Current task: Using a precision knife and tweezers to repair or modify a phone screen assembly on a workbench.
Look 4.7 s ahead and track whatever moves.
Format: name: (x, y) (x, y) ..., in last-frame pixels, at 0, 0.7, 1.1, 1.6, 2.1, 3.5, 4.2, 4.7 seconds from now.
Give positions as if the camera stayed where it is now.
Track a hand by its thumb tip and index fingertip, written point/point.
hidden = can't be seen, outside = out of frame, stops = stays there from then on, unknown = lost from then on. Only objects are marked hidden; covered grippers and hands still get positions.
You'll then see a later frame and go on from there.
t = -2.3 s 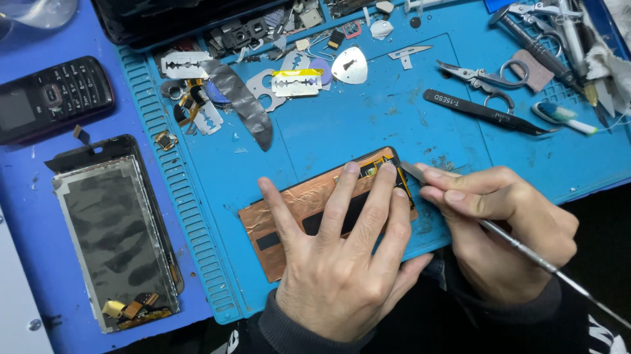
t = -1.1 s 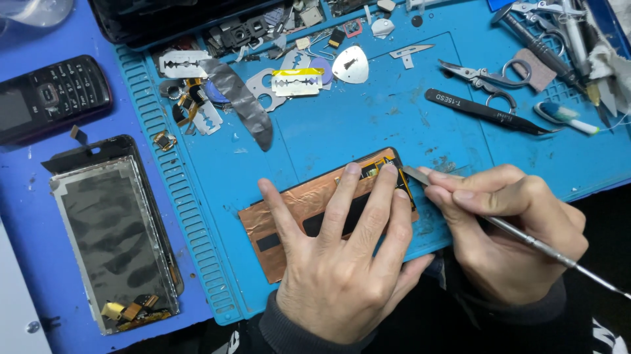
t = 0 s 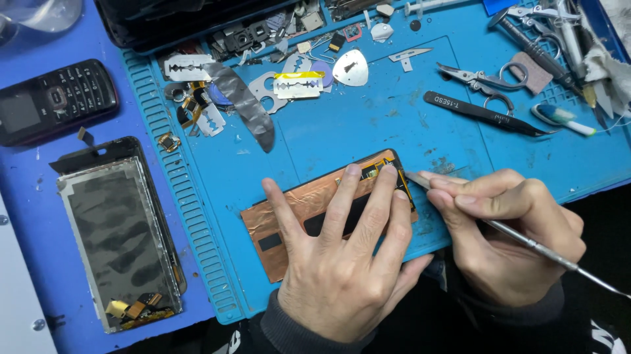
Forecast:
metal precision knife: (521, 238) (545, 235) (574, 185) (525, 203) (527, 227) (522, 235) (519, 240) (523, 243)
left hand: (425, 253)/(407, 197) (433, 270)/(413, 206) (414, 214)/(406, 208) (401, 208)/(407, 209) (401, 206)/(406, 208) (401, 231)/(393, 211) (399, 233)/(393, 217) (400, 234)/(393, 220)
right hand: (429, 197)/(471, 215) (452, 204)/(498, 214) (453, 186)/(478, 184) (453, 198)/(463, 186) (449, 200)/(473, 209) (431, 206)/(472, 209) (428, 209)/(473, 220) (430, 212)/(466, 214)

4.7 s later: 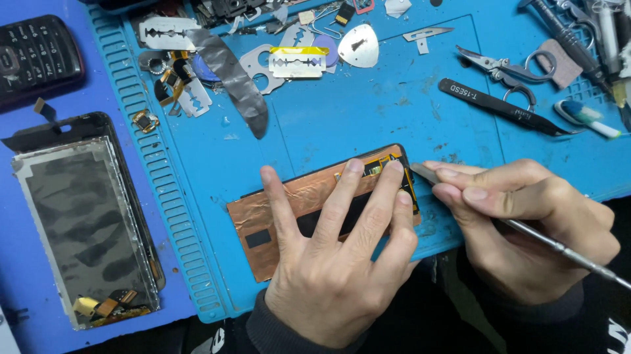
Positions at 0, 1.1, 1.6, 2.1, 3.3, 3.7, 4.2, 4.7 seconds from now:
metal precision knife: (538, 236) (522, 260) (515, 252) (517, 254) (444, 186) (457, 201) (486, 236) (512, 250)
left hand: (407, 222)/(402, 207) (411, 231)/(406, 208) (413, 243)/(408, 203) (422, 245)/(408, 201) (403, 194)/(411, 183) (398, 194)/(403, 174) (414, 225)/(412, 212) (422, 243)/(407, 203)
right hand: (439, 200)/(480, 203) (435, 213)/(462, 211) (430, 202)/(460, 213) (435, 211)/(459, 214) (430, 178)/(409, 185) (432, 180)/(417, 191) (435, 198)/(457, 221) (427, 201)/(457, 215)

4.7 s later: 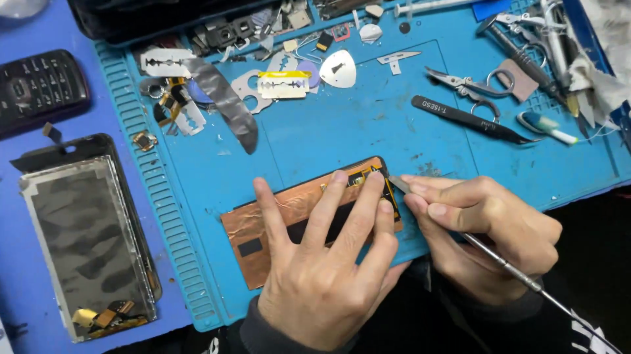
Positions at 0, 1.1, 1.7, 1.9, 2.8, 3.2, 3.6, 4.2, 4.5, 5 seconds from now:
metal precision knife: (489, 253) (499, 246) (498, 247) (495, 244) (495, 239) (491, 232) (493, 233) (493, 237) stops
right hand: (409, 208)/(435, 220) (413, 203)/(449, 218) (415, 209)/(447, 223) (410, 206)/(444, 221) (411, 205)/(449, 223) (408, 199)/(443, 217) (411, 194)/(450, 213) (411, 204)/(446, 215) (408, 199)/(444, 216) (411, 194)/(450, 209)

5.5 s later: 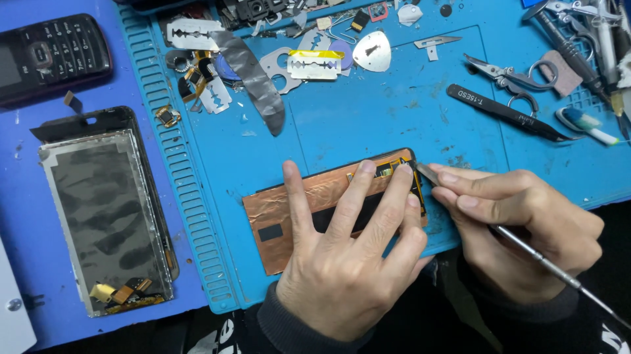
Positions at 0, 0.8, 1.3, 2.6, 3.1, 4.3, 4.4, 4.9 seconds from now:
metal precision knife: (524, 246) (530, 241) (528, 235) (532, 237) (533, 234) (534, 228) stops
right hand: (440, 209)/(470, 215) (438, 199)/(477, 214) (438, 194)/(478, 212) (437, 196)/(483, 210) (436, 190)/(478, 209) stops

